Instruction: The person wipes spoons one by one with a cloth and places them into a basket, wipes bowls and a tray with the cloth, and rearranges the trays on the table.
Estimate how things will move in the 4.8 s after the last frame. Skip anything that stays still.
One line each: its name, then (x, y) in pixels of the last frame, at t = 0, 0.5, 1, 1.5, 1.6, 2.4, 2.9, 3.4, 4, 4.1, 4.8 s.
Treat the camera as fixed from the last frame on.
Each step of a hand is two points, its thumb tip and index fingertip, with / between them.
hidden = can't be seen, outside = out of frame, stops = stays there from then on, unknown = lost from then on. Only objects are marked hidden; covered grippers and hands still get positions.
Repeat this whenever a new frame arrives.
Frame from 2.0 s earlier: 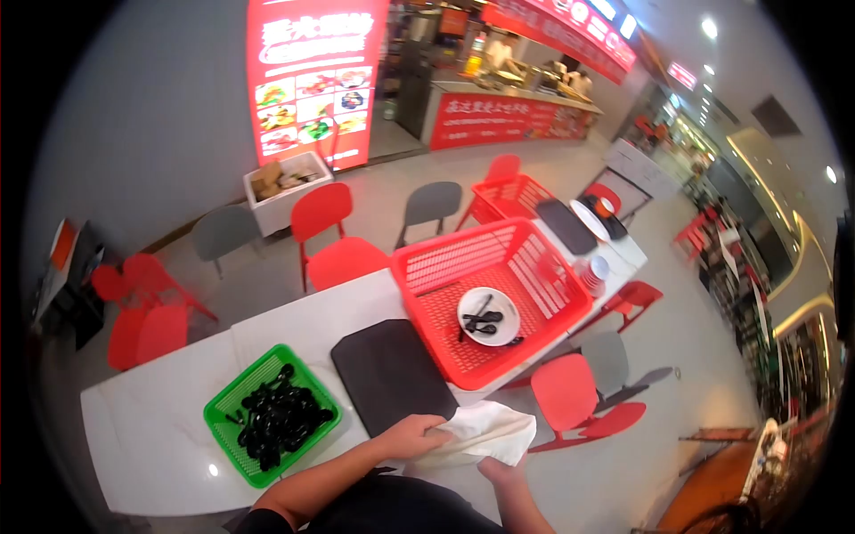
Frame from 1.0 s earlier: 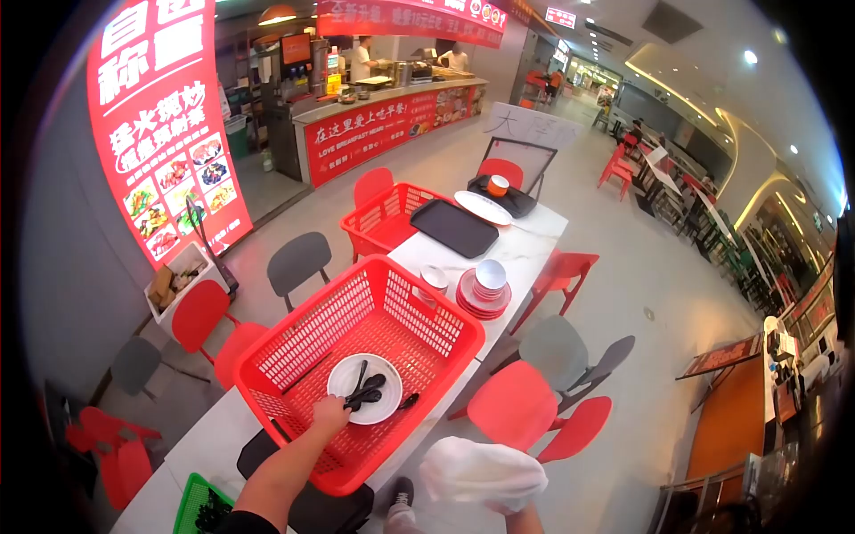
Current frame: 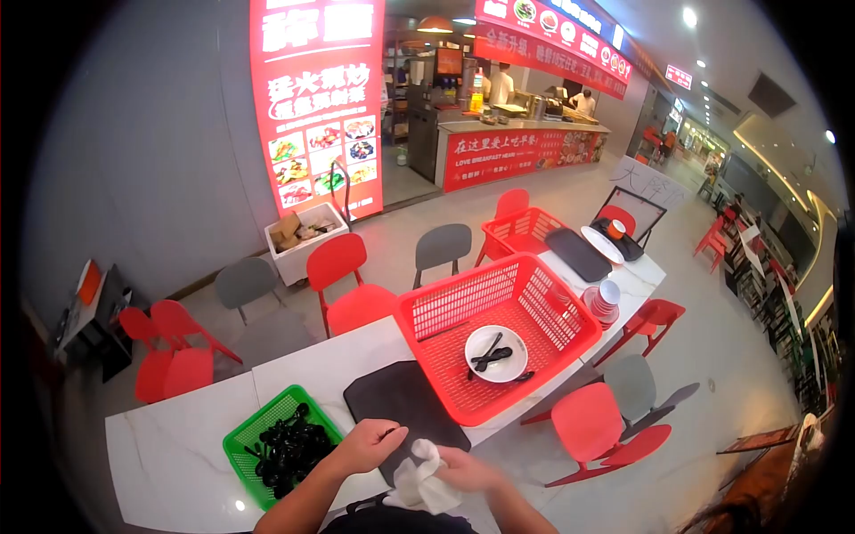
white cloth: (422, 482) (379, 485) (370, 481) (389, 470) (383, 471) (397, 454) (389, 447) (369, 446) (364, 435) (364, 445) (365, 435)
black spoon: (395, 435) (356, 448) (361, 446) (374, 422) (374, 424) (341, 411) (391, 430) (388, 422) (384, 418) (383, 423) (365, 446)
left hand: (404, 433)/(386, 446) (345, 424)/(339, 438) (355, 422)/(349, 437) (375, 445)/(375, 447) (374, 444)/(378, 445) (330, 427)/(341, 424) (362, 456)/(366, 453) (358, 452)/(360, 446) (357, 456)/(362, 456) (353, 455)/(358, 450) (356, 465)/(357, 461)
right hand: (427, 467)/(414, 458) (382, 469)/(372, 464) (376, 468)/(366, 459) (387, 452)/(385, 449) (384, 455)/(383, 445) (406, 442)/(403, 425) (401, 424)/(393, 422) (372, 439)/(369, 439) (379, 431)/(375, 433) (363, 444)/(362, 443) (370, 419)/(361, 424)

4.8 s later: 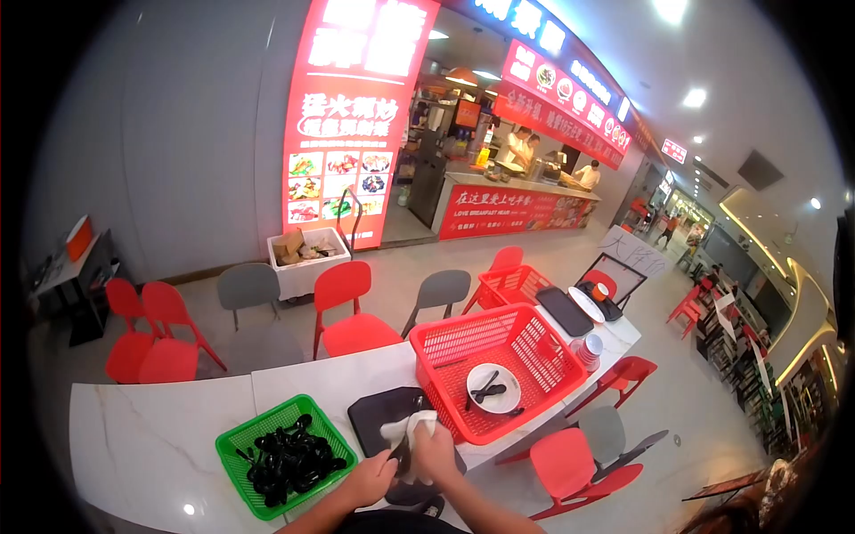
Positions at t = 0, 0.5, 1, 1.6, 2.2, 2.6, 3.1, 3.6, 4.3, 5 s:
white cloth: (409, 438) (434, 449) (436, 461) (450, 460) (583, 431) (580, 424) (594, 407) (544, 411) (510, 438) (527, 423)
black spoon: (399, 451) (297, 441) hidden hidden hidden hidden hidden hidden hidden hidden
black spoon: (489, 391) (489, 391) (489, 391) (489, 391) (489, 391) (489, 391) (488, 380) (525, 396) (506, 397) (516, 384)
left hand: (397, 466)/(393, 464) (302, 454)/(306, 454) (287, 465)/(292, 462) (293, 460)/(279, 459) (486, 395)/(485, 382) (480, 397)/(475, 391) (484, 385)/(477, 389) (518, 386)/(509, 389) (516, 385)/(508, 385) (521, 371)/(514, 360)
right hand: (417, 422)/(405, 428) (446, 428)/(435, 433) (456, 441)/(444, 440) (474, 441)/(454, 437) (589, 435)/(582, 422) (579, 418)/(583, 411) (581, 399)/(582, 392) (536, 400)/(528, 405) (502, 422)/(496, 433) (525, 404)/(515, 410)

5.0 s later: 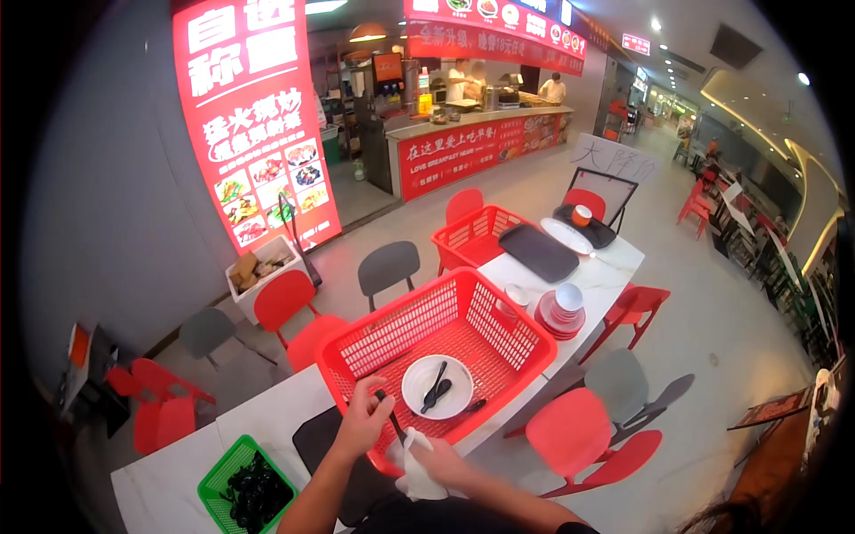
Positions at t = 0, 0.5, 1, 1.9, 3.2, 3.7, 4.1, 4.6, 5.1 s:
white cloth: (418, 469) (436, 451) (475, 385) (480, 403) (416, 441) (423, 442) (440, 410) (416, 433) (399, 454)
black spoon: (394, 421) (418, 396) (425, 385) (447, 389) (444, 413) (436, 388) (453, 381) (429, 397) (392, 405)
left hand: (393, 406)/(386, 389) (421, 417)/(434, 418) (419, 408)/(427, 411) (432, 415)/(434, 406) (406, 426)/(422, 440) (406, 419)/(433, 419) (424, 431)/(444, 433) (417, 434)/(430, 438) (388, 441)/(410, 447)
right hand: (411, 445)/(404, 451) (436, 426)/(430, 434) (516, 365)/(475, 356) (509, 375)/(470, 370) (420, 444)/(415, 425) (428, 418)/(421, 413) (447, 389)/(438, 385) (426, 436)/(418, 423) (398, 451)/(387, 431)

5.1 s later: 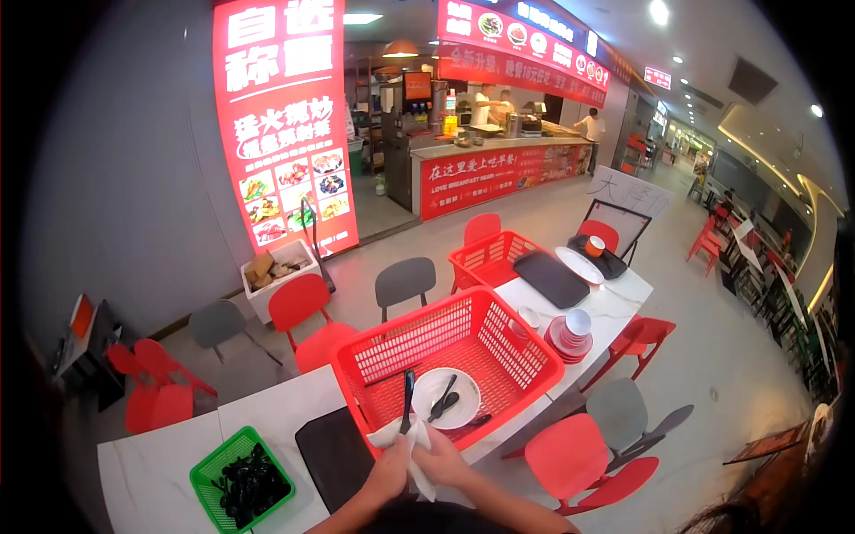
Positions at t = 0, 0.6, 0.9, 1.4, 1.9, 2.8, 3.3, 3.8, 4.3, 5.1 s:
white cloth: (410, 451) (325, 478) (317, 472) (357, 484) (370, 491) (562, 476) (527, 420) (351, 469) (283, 502) (237, 524)
black spoon: (407, 405) (324, 443) (267, 463) (238, 484) hidden hidden hidden hidden hidden hidden
black spoon: (446, 403) (446, 403) (446, 403) (446, 403) (446, 403) (443, 404) (417, 400) (313, 457) (232, 495) (203, 514)
left hand: (401, 439)/(420, 447) (328, 474)/(344, 486) (283, 486)/(297, 506) (247, 494)/(253, 498) (263, 479)/(272, 482) (435, 418)/(425, 417) (394, 387)/(389, 395) (273, 443)/(265, 451) (196, 496)/(195, 503) (177, 512)/(181, 521)
right hand: (410, 449)/(401, 429) (330, 469)/(323, 467) (331, 453)/(318, 451) (381, 461)/(355, 456) (403, 468)/(371, 464) (564, 480)/(558, 468) (526, 426)/(515, 409) (347, 473)/(321, 435) (275, 513)/(255, 492) (226, 514)/(233, 514)

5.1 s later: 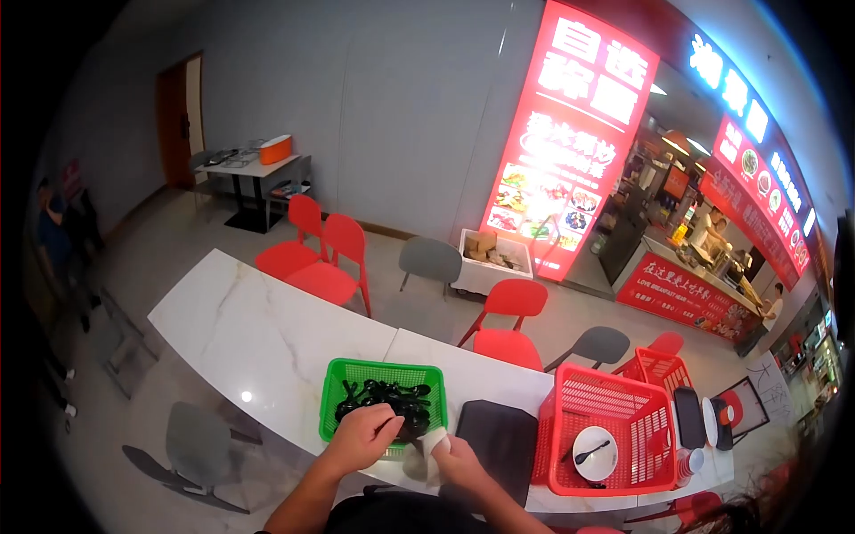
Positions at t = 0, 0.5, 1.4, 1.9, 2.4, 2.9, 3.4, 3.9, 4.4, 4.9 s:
white cloth: (425, 457) (430, 468) (446, 462) (510, 449) (523, 466) (542, 458) (526, 449) (530, 453) (569, 425) (594, 438)
black spoon: (405, 433) (419, 426) (437, 438) (515, 443) (549, 435) (572, 419) (548, 433) (544, 421) (454, 477) (396, 424)
left hand: (401, 422)/(387, 431) (414, 406)/(402, 417) (425, 434)/(418, 445) (505, 469)/(497, 465) (523, 475)/(517, 477) (542, 463)/(532, 464) (520, 468)/(514, 470) (527, 466)/(516, 468) (442, 499)/(442, 503) (386, 431)/(394, 434)
right hand: (429, 444)/(423, 445) (427, 457)/(421, 454) (451, 443)/(444, 451) (516, 446)/(498, 447) (527, 456)/(516, 458) (548, 442)/(537, 441) (534, 439)/(522, 444) (536, 432)/(522, 434) (604, 390)/(585, 386) (621, 414)/(598, 415)

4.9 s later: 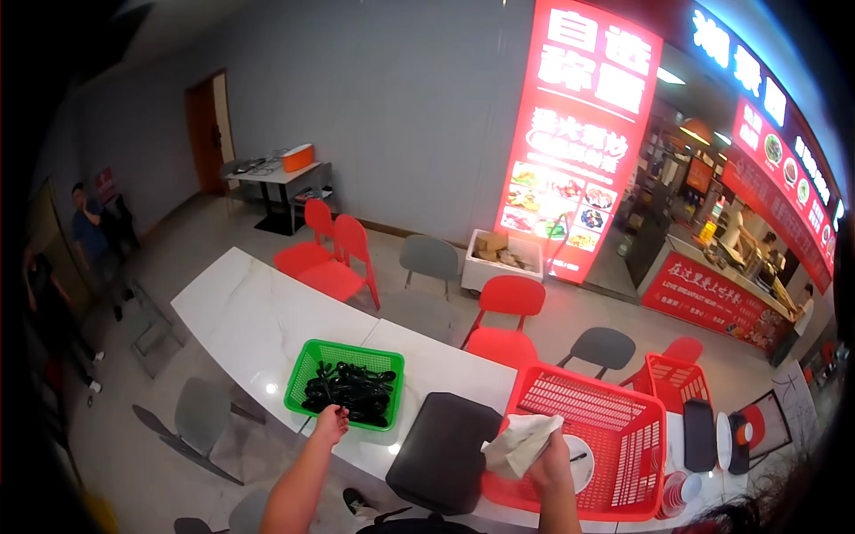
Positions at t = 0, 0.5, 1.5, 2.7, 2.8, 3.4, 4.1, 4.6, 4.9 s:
white cloth: (521, 443) (567, 482) outside (390, 466) (374, 456) (377, 439) (346, 413) (326, 433) (333, 439)
black spoon: (578, 457) (578, 457) (567, 470) (378, 412) (353, 408) (345, 411) (344, 437) (303, 404) (311, 413)
left hand: (336, 405)/(342, 409) (492, 453)/(495, 451) (547, 475)/(545, 472) (385, 405)/(388, 408) (353, 396)/(354, 395) (325, 417)/(323, 425) (345, 449)/(343, 460) (307, 405)/(311, 398) (314, 409)/(318, 408)
right hand: (560, 420)/(529, 416) (605, 472)/(580, 460) outside (396, 447)/(397, 447) (375, 440)/(377, 440) (390, 422)/(385, 421) (356, 405)/(354, 402) (322, 421)/(328, 425) (327, 431)/(336, 434)

